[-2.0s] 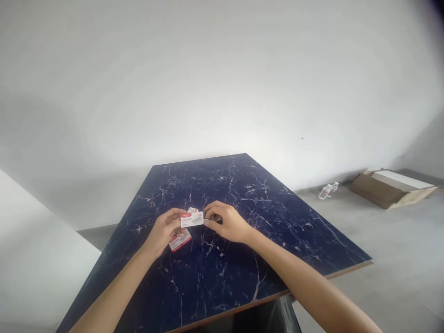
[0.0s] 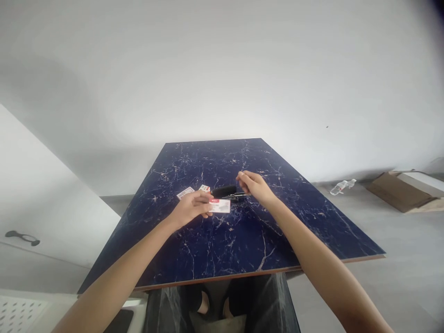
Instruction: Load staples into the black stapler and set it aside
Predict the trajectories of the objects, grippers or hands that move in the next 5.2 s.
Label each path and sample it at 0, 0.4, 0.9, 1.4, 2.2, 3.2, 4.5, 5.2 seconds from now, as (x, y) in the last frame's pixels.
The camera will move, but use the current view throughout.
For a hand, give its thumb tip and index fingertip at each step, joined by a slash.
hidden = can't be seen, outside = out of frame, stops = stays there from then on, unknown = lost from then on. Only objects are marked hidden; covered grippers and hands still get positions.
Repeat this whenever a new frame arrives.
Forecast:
black stapler with orange end: (225, 192) (225, 192) (224, 194) (217, 194) (216, 195) (214, 195) (224, 195) (222, 194)
red and white staple box: (220, 205) (222, 219) (222, 219) (222, 219) (222, 219) (222, 219) (222, 219) (219, 221)
red and white staple box: (185, 193) (185, 193) (185, 193) hidden hidden hidden (187, 195) (192, 210)
strip of metal staples: (239, 179) (249, 178) (251, 185) (236, 189) hidden hidden hidden hidden
left hand: (213, 208)/(214, 202) (207, 200)/(208, 199) (210, 201)/(213, 189) (204, 201)/(206, 189) (203, 202)/(206, 189) (205, 202)/(208, 187) (191, 199)/(193, 192) (186, 226)/(204, 203)
right hand: (239, 175)/(238, 184) (251, 179)/(246, 178) (251, 186)/(251, 184) (237, 193)/(238, 191) (234, 199)/(233, 197) (233, 197)/(227, 174) (232, 194)/(226, 180) (214, 225)/(226, 219)

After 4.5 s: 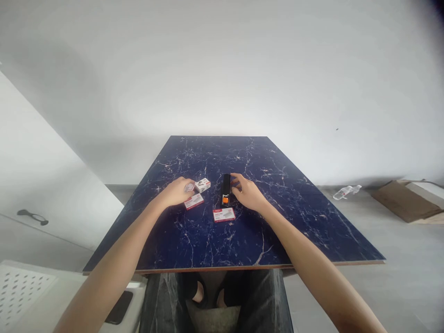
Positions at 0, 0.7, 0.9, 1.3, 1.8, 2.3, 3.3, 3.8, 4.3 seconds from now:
red and white staple box: (224, 215) (220, 214) (223, 218) (214, 198) (212, 196) (215, 194) (216, 195) (215, 195) (219, 195)
red and white staple box: (194, 201) (195, 208) (198, 211) (205, 209) (214, 207) (215, 204) (215, 206) (215, 206) (219, 206)
red and white staple box: (189, 187) (194, 202) (196, 206) (211, 205) (213, 203) (214, 201) (215, 202) (216, 203) (220, 202)
small white printed box: (203, 185) (203, 185) (203, 185) (203, 185) (203, 185) (203, 185) (210, 180) (215, 182) (218, 183)
left hand: (193, 191)/(196, 185) (187, 216)/(206, 195) (190, 217)/(208, 197) (213, 215)/(213, 181) (214, 210)/(214, 179) (219, 207)/(218, 178) (205, 190)/(214, 178) (212, 209)/(217, 177) (217, 210)/(218, 176)
right hand: (235, 189)/(230, 175) (215, 218)/(227, 213) (223, 224)/(227, 219) (217, 209)/(213, 194) (228, 178)/(229, 175) (223, 188)/(226, 174) (222, 187)/(225, 174) (228, 178)/(225, 176) (224, 189)/(226, 183)

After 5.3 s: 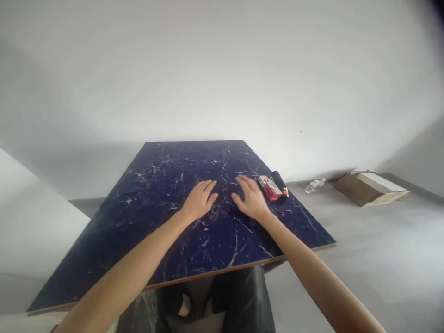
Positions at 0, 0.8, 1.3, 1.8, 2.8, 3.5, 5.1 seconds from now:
black stapler with orange end: (280, 183) (280, 183) (280, 183) (280, 183) (280, 183) (280, 182) (164, 178)
red and white staple box: (272, 189) (272, 189) (272, 189) (272, 189) (272, 189) hidden (151, 193)
small white printed box: (264, 180) (264, 180) (264, 180) (264, 180) (264, 180) (266, 182) (157, 183)
left hand: (218, 195)/(218, 181) (198, 191)/(195, 181) (197, 191)/(195, 181) (197, 191)/(196, 181) (196, 191)/(196, 182) (196, 191)/(195, 181) (146, 186)/(152, 183)
right hand: (236, 192)/(237, 177) (198, 194)/(201, 182) (198, 193)/(201, 179) (197, 192)/(201, 180) (196, 193)/(198, 181) (275, 184)/(287, 175) (150, 200)/(168, 176)

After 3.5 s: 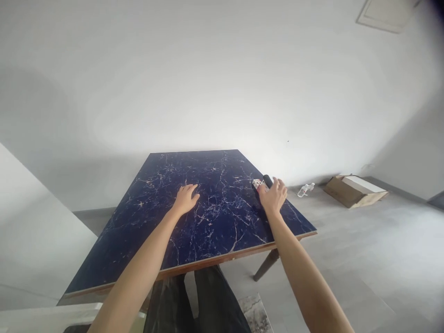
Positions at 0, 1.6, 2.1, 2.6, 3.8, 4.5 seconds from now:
black stapler with orange end: (268, 182) (171, 182) (173, 185) (165, 188) (168, 192) (167, 193)
red and white staple box: hidden (162, 194) (163, 194) (154, 192) stops
red and white staple box: hidden hidden (163, 198) (153, 197) hidden hidden
small white printed box: (257, 183) (164, 187) (165, 186) hidden (165, 184) (165, 184)
left hand: (199, 193)/(198, 184) (156, 189)/(160, 187) (168, 204)/(160, 190) (155, 200)/(158, 186) (154, 193)/(150, 183) (153, 192)/(150, 186)
right hand: (264, 184)/(274, 176) (160, 201)/(175, 180) (174, 192)/(175, 183) (162, 201)/(163, 191) (180, 192)/(177, 186) (191, 191)/(181, 190)

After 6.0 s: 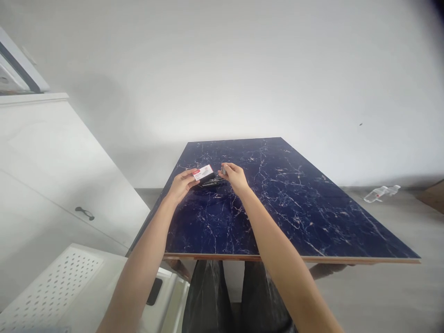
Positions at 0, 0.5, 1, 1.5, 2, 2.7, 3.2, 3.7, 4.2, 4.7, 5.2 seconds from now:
red and white staple box: (203, 172) (203, 173) (204, 174) (203, 173) (205, 173) (204, 175) (209, 177) (206, 175) (206, 177) (222, 179) (215, 186)
left hand: (197, 176)/(196, 171) (199, 176)/(197, 173) (200, 177)/(199, 174) (199, 175)/(197, 172) (199, 176)/(198, 173) (202, 177)/(200, 175) (202, 181)/(204, 172) (200, 179)/(201, 172) (201, 180)/(202, 174) (198, 189)/(199, 176) (185, 176)/(184, 170)
right hand: (222, 164)/(221, 166) (219, 166)/(219, 165) (217, 169)/(216, 168) (213, 168)/(212, 168) (216, 168)/(217, 168) (221, 166)/(218, 167) (224, 177)/(224, 175) (216, 170)/(212, 170) (209, 174)/(208, 171) (227, 176)/(226, 174) (215, 189)/(215, 181)

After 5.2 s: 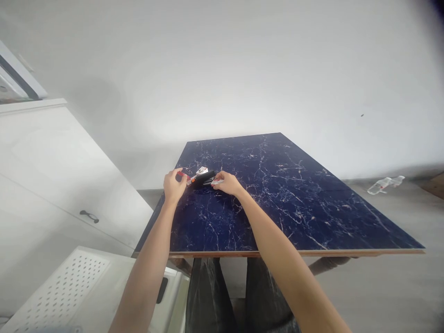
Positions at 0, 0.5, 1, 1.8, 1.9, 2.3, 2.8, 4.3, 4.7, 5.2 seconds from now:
black stapler with orange end: (203, 179) (204, 178) (210, 180) (234, 185) (234, 185) (233, 183) stops
red and white staple box: (216, 185) (218, 190) (216, 190) (229, 198) (229, 198) (229, 198) (229, 199) (239, 179) (239, 183) (234, 181)
red and white staple box: (180, 176) (212, 203) stops
small white printed box: (202, 171) (202, 171) (209, 169) (234, 176) stops
left hand: (185, 176)/(185, 170) (190, 176)/(193, 174) (204, 172)/(209, 173) (219, 186)/(222, 185) (220, 186)/(222, 184) (217, 180)/(220, 181) (214, 174)/(218, 176) (233, 183)/(233, 176) (234, 186)/(235, 180) (230, 183)/(231, 177)
right hand: (216, 187)/(216, 179) (218, 181)/(217, 176) (216, 186)/(216, 171) (243, 191)/(244, 187) (246, 191)/(247, 187) (252, 182)/(252, 182) (235, 205)/(234, 198) (250, 176)/(247, 172) (249, 179)/(246, 176) (255, 171)/(252, 173)

